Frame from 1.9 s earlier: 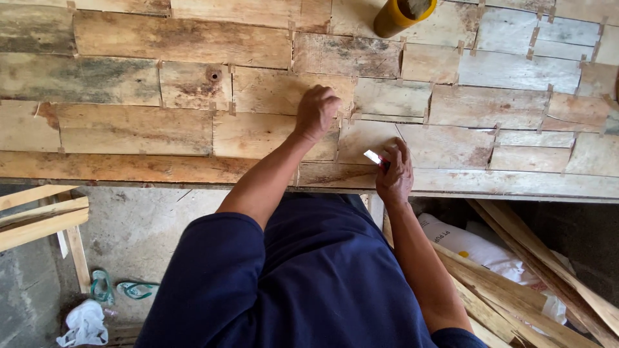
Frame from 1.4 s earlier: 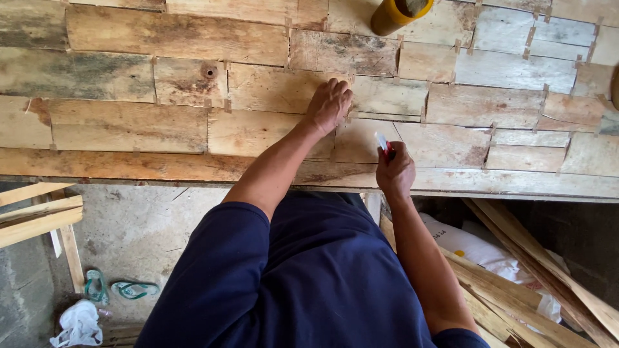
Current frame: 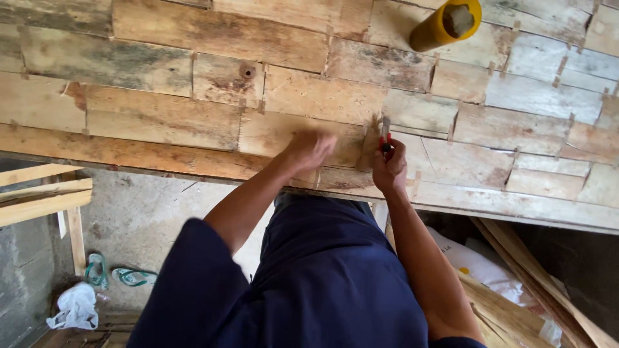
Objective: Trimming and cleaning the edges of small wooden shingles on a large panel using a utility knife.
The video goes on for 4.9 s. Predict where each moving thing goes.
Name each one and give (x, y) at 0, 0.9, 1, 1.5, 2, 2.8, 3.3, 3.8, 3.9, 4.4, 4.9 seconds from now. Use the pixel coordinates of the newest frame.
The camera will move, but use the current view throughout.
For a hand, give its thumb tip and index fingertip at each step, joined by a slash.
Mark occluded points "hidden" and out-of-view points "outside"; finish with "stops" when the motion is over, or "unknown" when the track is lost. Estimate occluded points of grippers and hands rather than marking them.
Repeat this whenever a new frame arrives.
red and black utility knife: (386, 141) (388, 146) (387, 147) (387, 155) (387, 150) (365, 194) (375, 201) (391, 195) (387, 193) (376, 186) (314, 145)
left hand: (329, 147)/(326, 149) (268, 58)/(263, 60) (283, 63)/(278, 66) (288, 73)/(285, 76) (285, 169)/(284, 167) (307, 165)/(310, 162) (325, 170)/(328, 169) (274, 178)/(248, 150) (268, 175)/(242, 145) (233, 146)/(195, 116) (89, 84)/(76, 79)
right hand: (379, 152)/(388, 141) (378, 157)/(391, 148) (378, 158)/(391, 150) (379, 166)/(391, 155) (377, 161)/(389, 152) (358, 207)/(365, 194) (365, 213)/(374, 202) (379, 205)/(389, 196) (376, 204)/(386, 194) (366, 199)/(375, 189) (305, 161)/(315, 147)

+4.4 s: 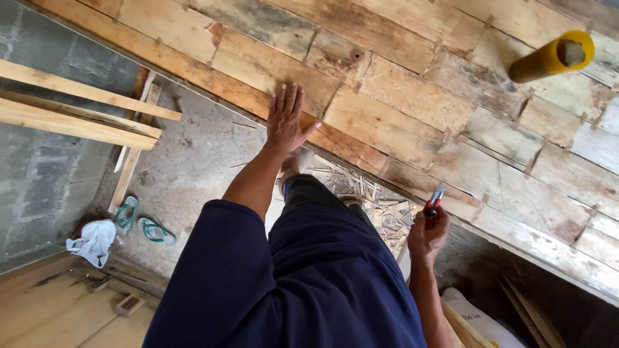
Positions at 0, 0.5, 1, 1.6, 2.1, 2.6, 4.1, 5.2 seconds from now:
red and black utility knife: (434, 203) (392, 144) (360, 108) (380, 129) (362, 135) (361, 136) (365, 122) (370, 123)
left hand: (318, 122)/(297, 86) (226, 32)/(219, 24) (233, 39)/(227, 28) (350, 72)/(359, 39) (382, 46)/(398, 14) outside (396, 23)/(397, 25) (367, 58)/(373, 25)
right hand: (420, 212)/(431, 206) (378, 155)/(392, 146) (347, 122)/(360, 112) (364, 138)/(378, 132) (348, 141)/(362, 137) (347, 142)/(360, 138) (353, 127)/(365, 124) (359, 129)/(371, 124)

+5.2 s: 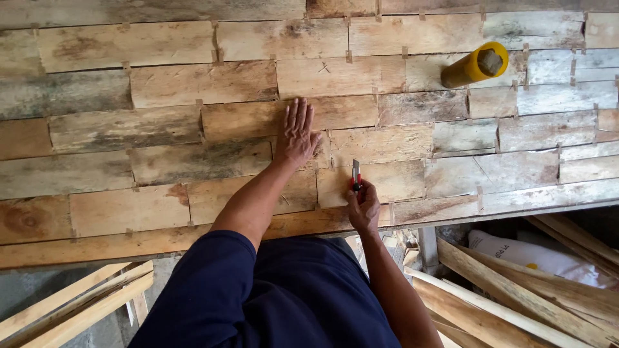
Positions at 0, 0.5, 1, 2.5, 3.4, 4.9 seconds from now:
red and black utility knife: (356, 180) (356, 176) (357, 171) (274, 190) (262, 190) (265, 197)
left hand: (321, 130)/(309, 101) (312, 158)/(298, 129) (292, 176)/(272, 148) (235, 198)/(212, 166) (238, 201)/(234, 171) (241, 236)/(233, 199)
right hand: (350, 192)/(357, 180) (352, 187)/(356, 177) (354, 184)/(357, 173) (267, 202)/(277, 190) (258, 198)/(265, 191) (263, 206)/(268, 198)

